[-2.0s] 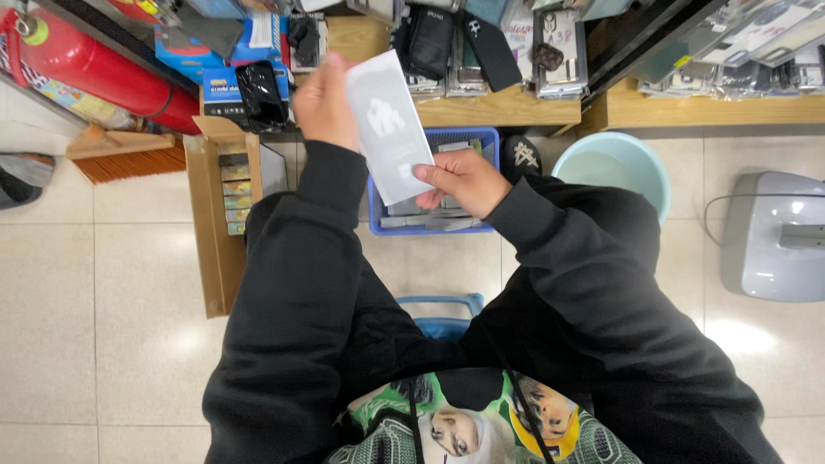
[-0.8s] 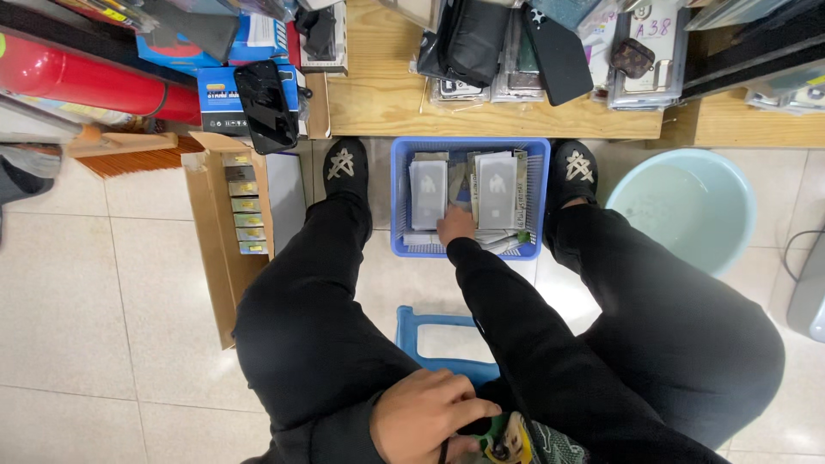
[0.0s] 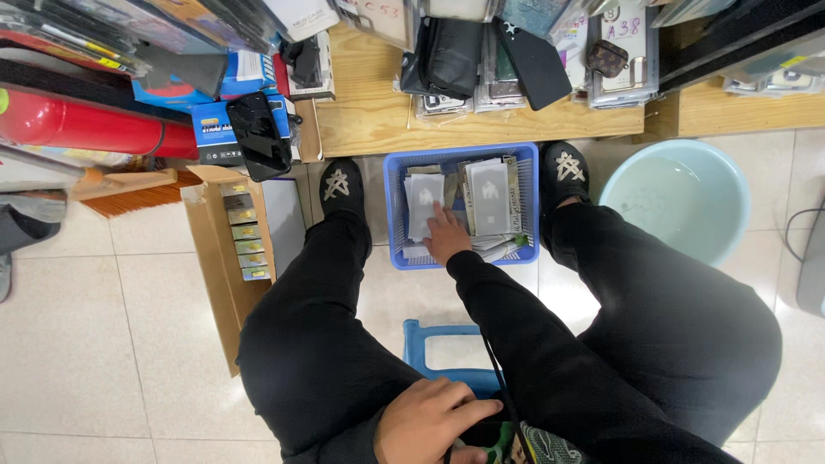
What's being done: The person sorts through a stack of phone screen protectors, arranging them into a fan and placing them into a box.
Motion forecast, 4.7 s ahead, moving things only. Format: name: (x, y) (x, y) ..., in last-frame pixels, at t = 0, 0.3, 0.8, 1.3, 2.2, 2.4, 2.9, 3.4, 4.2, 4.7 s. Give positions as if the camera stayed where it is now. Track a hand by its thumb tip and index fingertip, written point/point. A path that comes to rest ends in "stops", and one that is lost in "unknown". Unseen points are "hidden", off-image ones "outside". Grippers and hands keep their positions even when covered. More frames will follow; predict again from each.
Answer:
white protector sleeve: (489, 197) (489, 197) (488, 192) (483, 173) (449, 252) (467, 253) (518, 316) (537, 389) (471, 341) (441, 328)
black printed glass screen protector: hidden hidden hidden hidden hidden hidden (543, 313) (612, 269) (481, 343) (456, 327)
left hand: (489, 455)/(498, 404) (491, 449)/(499, 400) (485, 451)/(497, 401) (464, 446)/(495, 402) (376, 197)/(491, 181) (398, 226)/(536, 227) (519, 325)/(553, 276) (518, 322)/(610, 350) (434, 281)/(531, 289) (395, 262)/(492, 259)
right hand: (425, 240)/(431, 226) (448, 217)/(454, 191) (474, 215)/(513, 198) (488, 179)/(496, 182) (458, 305)/(458, 321) (466, 297)/(462, 296) (642, 273)/(513, 198) (782, 170)/(638, 157) (585, 358)/(525, 242) (493, 436)/(445, 331)

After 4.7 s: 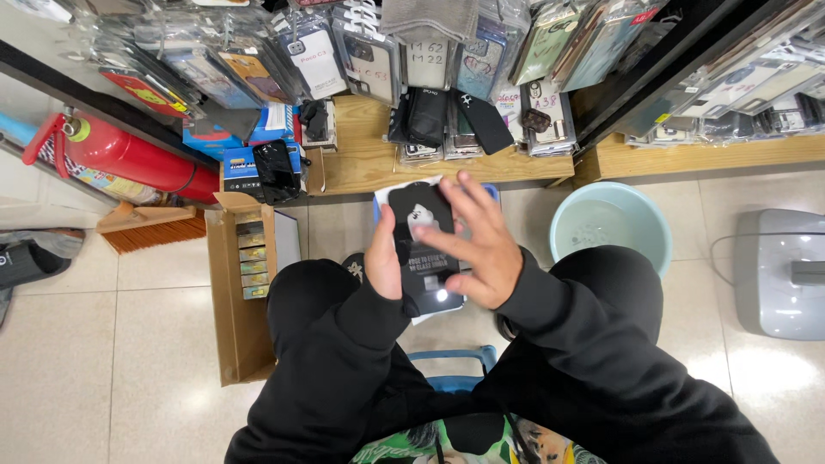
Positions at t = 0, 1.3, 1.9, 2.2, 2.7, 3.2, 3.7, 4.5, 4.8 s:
white protector sleeve: (415, 253) (400, 249) (427, 275) (430, 276) (426, 266) (406, 248) (353, 219) (371, 226) (377, 227)
black printed glass screen protector: (425, 249) (417, 245) (443, 266) (449, 271) (438, 261) (422, 238) (352, 207) (366, 211) (382, 212)
left hand: (383, 196)/(448, 199) (379, 195)/(445, 194) (417, 222)/(466, 232) (419, 219)/(471, 233) (409, 219)/(453, 210) (386, 188)/(426, 183) (297, 188)/(317, 149) (305, 188)/(326, 153) (324, 185)/(338, 155)
right hand: (449, 294)/(416, 232) (446, 342)/(402, 280) (451, 293)/(417, 237) (463, 274)/(440, 199) (462, 255)/(447, 188) (470, 243)/(441, 189) (453, 290)/(409, 247) (452, 300)/(427, 236) (438, 327)/(410, 265)

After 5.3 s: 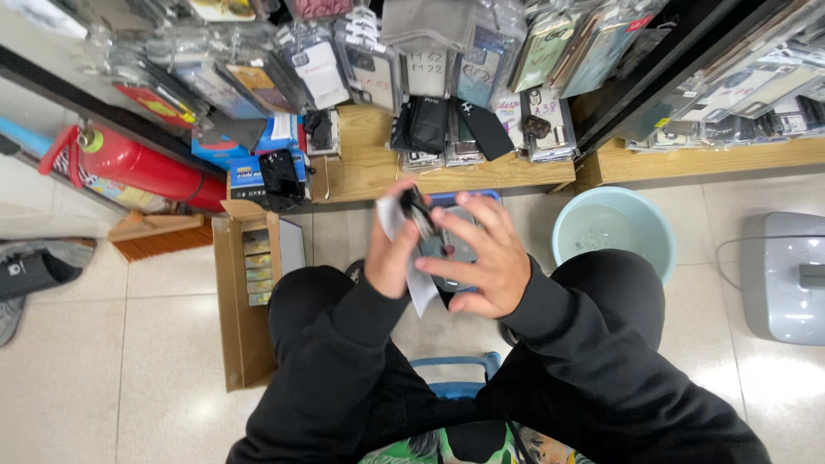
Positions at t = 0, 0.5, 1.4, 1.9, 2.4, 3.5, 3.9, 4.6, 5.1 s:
white protector sleeve: (406, 251) (439, 240) (403, 256) (418, 254) (421, 245) (419, 246) (418, 246) (439, 243) (394, 257)
black printed glass screen protector: (432, 245) (456, 249) (519, 257) (507, 235) (496, 231) (498, 236) (497, 239) (454, 237) (399, 228)
left hand: (410, 221)/(406, 179) (479, 274)/(428, 187) (417, 246)/(385, 191) (438, 247)/(407, 194) (436, 236)/(412, 190) (434, 235)/(412, 191) (435, 236)/(413, 193) (457, 249)/(434, 193) (363, 222)/(430, 201)
right hand: (454, 317)/(417, 266) (464, 245)/(465, 182) (583, 201)/(515, 165) (560, 177)/(500, 151) (548, 179)/(487, 154) (554, 186)/(490, 162) (550, 189)/(488, 167) (469, 202)/(461, 174) (477, 202)/(484, 193)

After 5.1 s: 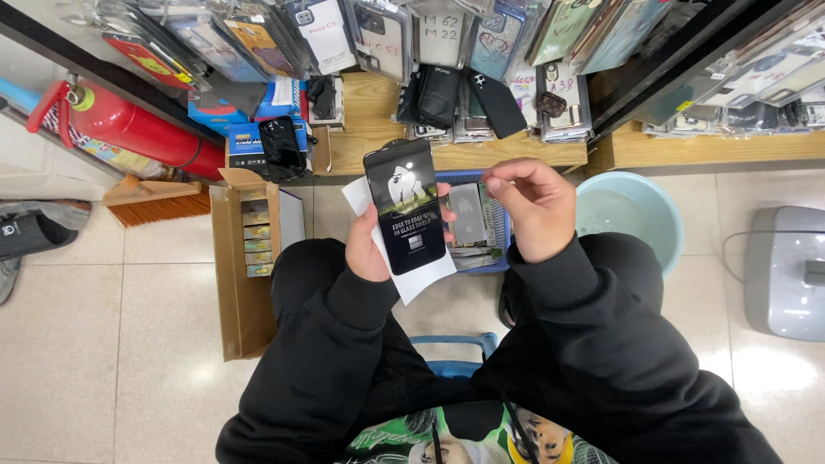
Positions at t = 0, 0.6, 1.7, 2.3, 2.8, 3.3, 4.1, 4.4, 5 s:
white protector sleeve: (400, 236) (400, 243) (452, 245) (442, 219) (444, 227) (441, 241) (440, 214) (474, 241) (437, 243)
black printed glass screen protector: (406, 206) (411, 217) (464, 238) (517, 178) (458, 198) hidden hidden hidden hidden
left hand: (369, 198)/(439, 179) (371, 212)/(445, 187) (450, 224)/(466, 209) (437, 216)/(444, 209) (444, 219)/(443, 216) (440, 211)/(436, 216) (413, 202)/(415, 219) (458, 234)/(438, 247) (427, 199)/(427, 206)
right hand: (489, 182)/(497, 172) (490, 180)/(493, 192) (473, 192)/(485, 148) (567, 158)/(563, 129) (453, 215)/(474, 164) (449, 225)/(454, 188) (439, 239)/(436, 256) (496, 178)/(492, 203) (455, 199)/(455, 215)

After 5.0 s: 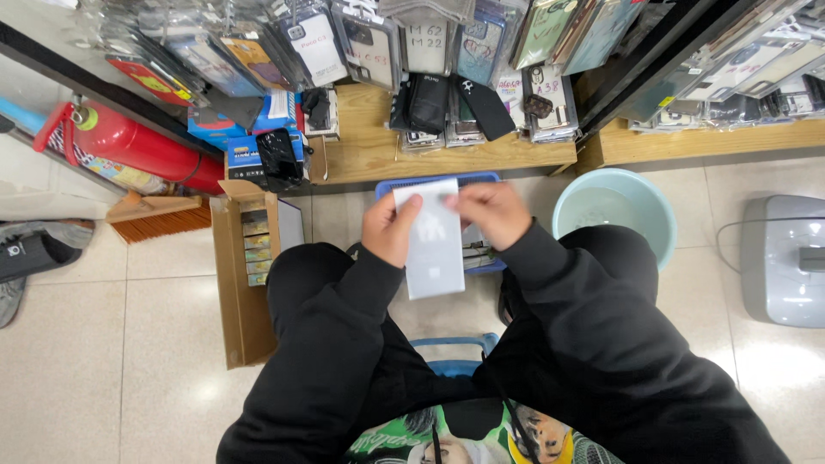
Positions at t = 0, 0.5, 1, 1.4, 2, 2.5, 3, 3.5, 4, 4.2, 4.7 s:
white protector sleeve: (431, 238) (408, 203) (411, 218) (405, 210) stops
white protector sleeve: (464, 217) (464, 217) (464, 217) (464, 217) (464, 217) (470, 217) (429, 145) (425, 190) (417, 193) (455, 187) (438, 211)
black printed glass screen protector: hidden hidden hidden hidden hidden hidden hidden hidden (404, 128) (465, 160) (542, 118)
left hand: (419, 197)/(420, 204) (327, 157)/(335, 150) (338, 186)/(335, 176) (342, 177)/(346, 171) (351, 190)/(355, 182) (365, 190)/(369, 185) (393, 152)/(383, 130) (385, 148)/(460, 153) (407, 167)/(425, 150) (466, 195)/(462, 156) (445, 199)/(450, 153)
right hand: (446, 196)/(447, 212) (431, 212)/(431, 218) (427, 247)/(429, 243) (425, 243)/(427, 244) (450, 223)/(477, 207) (470, 225)/(483, 221) (434, 149)/(442, 151) (429, 236)/(437, 241) (460, 168)/(459, 161) (447, 175)/(461, 122) (535, 105)/(538, 88)

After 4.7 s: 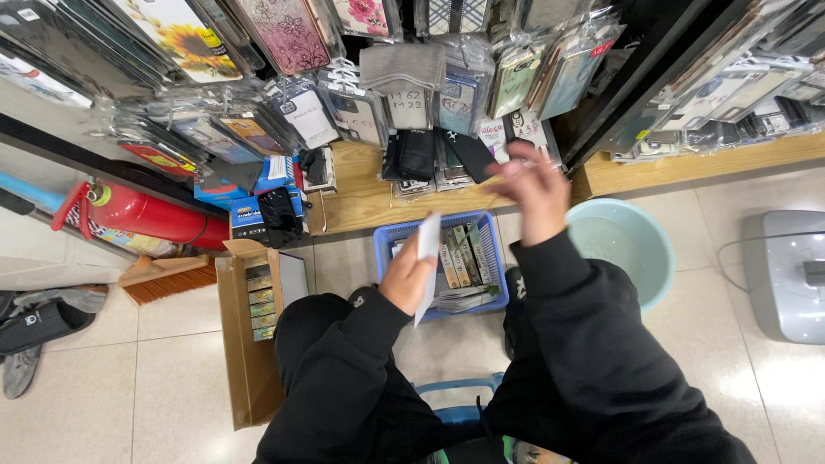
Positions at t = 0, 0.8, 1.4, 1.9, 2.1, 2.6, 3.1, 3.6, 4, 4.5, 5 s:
white protector sleeve: (427, 264) (410, 269) (401, 278) (374, 275) (404, 289) (384, 277) (412, 294) (414, 294) (401, 287) (408, 288) (372, 262)
black printed glass screen protector: (513, 174) (416, 256) (412, 264) (388, 258) (416, 279) (400, 264) (426, 284) (429, 286) (415, 277) (422, 279) (383, 250)
left hand: (431, 253)/(433, 209) (379, 225)/(438, 225) (377, 234)/(432, 225) (341, 228)/(407, 216) (381, 240)/(442, 236) (357, 226)/(422, 222) (390, 250)/(439, 255) (400, 250)/(446, 244) (387, 258)/(429, 247) (391, 253)/(436, 240) (346, 225)/(393, 204)
right hand: (503, 165)/(507, 146) (449, 226)/(435, 181) (423, 296)/(399, 237) (412, 366)/(372, 318) (430, 318)/(395, 272) (421, 363)/(375, 311) (430, 314)/(395, 264) (429, 299)/(404, 237) (443, 267)/(428, 205) (439, 268)/(424, 207) (425, 286)/(403, 226)

